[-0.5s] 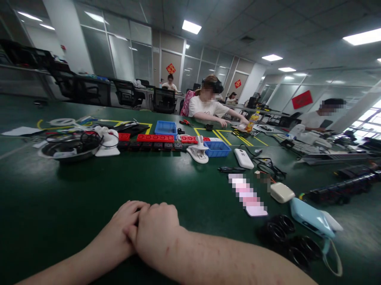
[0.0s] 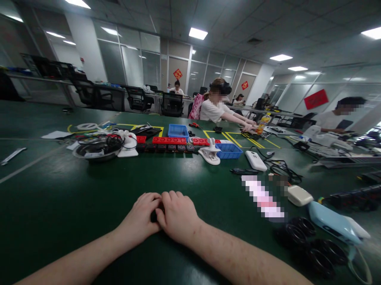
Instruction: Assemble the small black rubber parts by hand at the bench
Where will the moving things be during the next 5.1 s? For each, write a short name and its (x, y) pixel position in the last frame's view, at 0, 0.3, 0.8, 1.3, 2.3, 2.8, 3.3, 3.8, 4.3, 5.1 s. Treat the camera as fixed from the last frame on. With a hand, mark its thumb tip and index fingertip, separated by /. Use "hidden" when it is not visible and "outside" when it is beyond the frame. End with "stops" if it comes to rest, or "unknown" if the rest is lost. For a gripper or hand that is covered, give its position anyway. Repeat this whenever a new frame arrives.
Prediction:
black round ring cap: (155, 215) (167, 215) (168, 213) (170, 216) (168, 215) (167, 218) (159, 224) (169, 221) (164, 227) (169, 222)
left hand: (161, 218)/(166, 206) (166, 224)/(170, 213) (172, 240)/(168, 207) (170, 228)/(168, 214) (168, 234)/(165, 211) (166, 231)/(166, 217) (165, 241)/(164, 225) (173, 250)/(172, 210) (167, 240)/(161, 226) (171, 239)/(165, 223)
right hand: (157, 209)/(163, 203) (161, 222)/(157, 213) (160, 222)/(163, 205) (165, 217)/(164, 214) (159, 224)/(165, 204) (158, 224)/(163, 215) (170, 228)/(157, 234) (161, 226)/(165, 212) (168, 229)/(156, 230) (159, 228)/(165, 221)

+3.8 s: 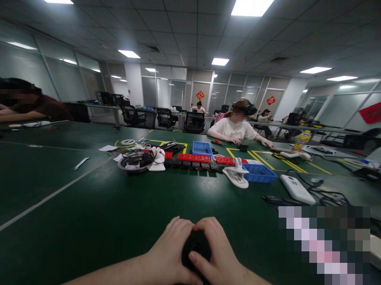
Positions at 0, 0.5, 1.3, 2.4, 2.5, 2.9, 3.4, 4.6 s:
black round ring cap: (197, 249) (191, 255) (196, 251) (196, 254) (195, 252) (192, 254) (185, 255) (186, 259)
left hand: outside/(198, 236) (192, 273)/(187, 254) (197, 273)/(191, 250) (198, 282)/(197, 247) (199, 278)/(193, 248) (192, 277)/(188, 253) (189, 280)/(188, 257) (189, 279)/(188, 259)
right hand: (191, 254)/(194, 238) (198, 259)/(186, 258) (187, 256)/(193, 249) (193, 270)/(187, 243) (188, 263)/(189, 244) (193, 258)/(186, 253) (201, 269)/(184, 278) (201, 267)/(186, 277)

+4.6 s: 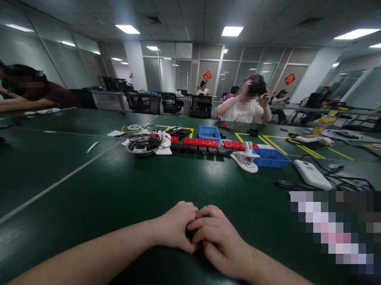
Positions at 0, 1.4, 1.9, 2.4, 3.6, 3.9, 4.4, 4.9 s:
black round ring cap: (193, 234) (193, 232) (201, 226) (194, 229) (200, 236) (195, 236) (203, 231) (197, 232)
left hand: (196, 250)/(195, 234) (199, 246)/(202, 227) (200, 240)/(197, 225) (195, 240)/(196, 232) (200, 246)/(201, 232) (200, 250)/(202, 235) (210, 259)/(198, 226) (199, 243)/(196, 231)
right hand: (208, 242)/(194, 250) (203, 240)/(191, 245) (195, 231)/(195, 221) (204, 235)/(190, 238) (201, 238)/(193, 234) (206, 243)/(195, 251) (196, 235)/(198, 226) (202, 236)/(192, 239)

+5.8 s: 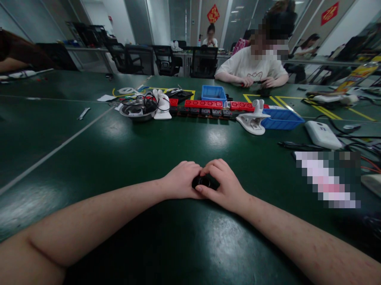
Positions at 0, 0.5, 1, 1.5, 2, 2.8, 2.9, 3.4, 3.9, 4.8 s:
black round ring cap: (205, 182) (199, 185) (205, 183) (204, 182) (197, 184) (204, 181) (204, 180) (219, 162) (214, 166) (210, 168)
left hand: (206, 195)/(200, 181) (201, 193)/(200, 185) (209, 200)/(206, 178) (204, 194)/(200, 182) (200, 194)/(200, 187) (200, 194)/(204, 184) (202, 193)/(205, 184) (203, 192)/(210, 179) (204, 192)/(208, 180) (200, 169)/(208, 165)
right hand: (197, 186)/(200, 179) (208, 185)/(194, 187) (200, 186)/(196, 174) (200, 186)/(198, 180) (210, 188)/(199, 196) (202, 180)/(199, 172) (208, 175)/(200, 166) (216, 166)/(220, 161) (214, 171)/(211, 160) (201, 185)/(198, 182)

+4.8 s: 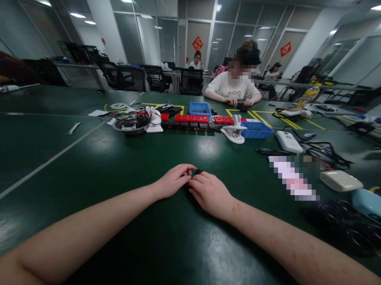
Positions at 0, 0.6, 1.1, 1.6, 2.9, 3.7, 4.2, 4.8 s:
black round ring-and-core assembly: (321, 215) (321, 215) (321, 215) (321, 215) (321, 215) (321, 215) (325, 212) (195, 181)
left hand: (190, 175)/(196, 171) (193, 183)/(198, 173) (193, 184)/(198, 174) (193, 185)/(198, 173) (195, 186)/(199, 173) (194, 186)/(199, 173) (194, 187)/(199, 174) (186, 176)/(194, 168)

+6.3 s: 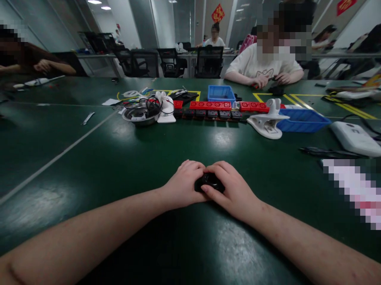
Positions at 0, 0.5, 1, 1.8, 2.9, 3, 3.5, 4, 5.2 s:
black round ring-and-core assembly: (209, 184) (208, 188) (201, 186) (212, 190) (212, 198) (212, 199) (202, 205) (212, 201) (209, 210)
left hand: (209, 194)/(210, 180) (207, 197)/(209, 181) (203, 207)/(215, 191) (213, 209)/(210, 188) (216, 218)/(211, 184) (214, 215)/(211, 187) (207, 210)/(214, 190) (216, 220)/(214, 184) (209, 214)/(217, 189)
right hand: (205, 185)/(203, 175) (208, 190)/(199, 180) (219, 211)/(210, 223) (201, 194)/(209, 187) (200, 200)/(209, 189) (199, 200)/(209, 191) (212, 211)/(202, 216) (209, 203)/(208, 191) (208, 213)/(198, 201)

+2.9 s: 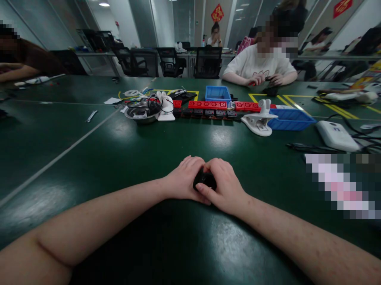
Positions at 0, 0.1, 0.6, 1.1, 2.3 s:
black round ring-and-core assembly: (205, 181) (204, 182) (197, 186) (205, 182) (203, 189)
left hand: (209, 201)/(206, 174) (207, 199)/(205, 176) (202, 195)/(208, 179) (208, 202)/(208, 173) (203, 199)/(211, 177)
right hand: (195, 183)/(203, 176) (194, 184)/(203, 178) (205, 192)/(197, 196) (202, 184)/(201, 177) (201, 193)/(193, 184)

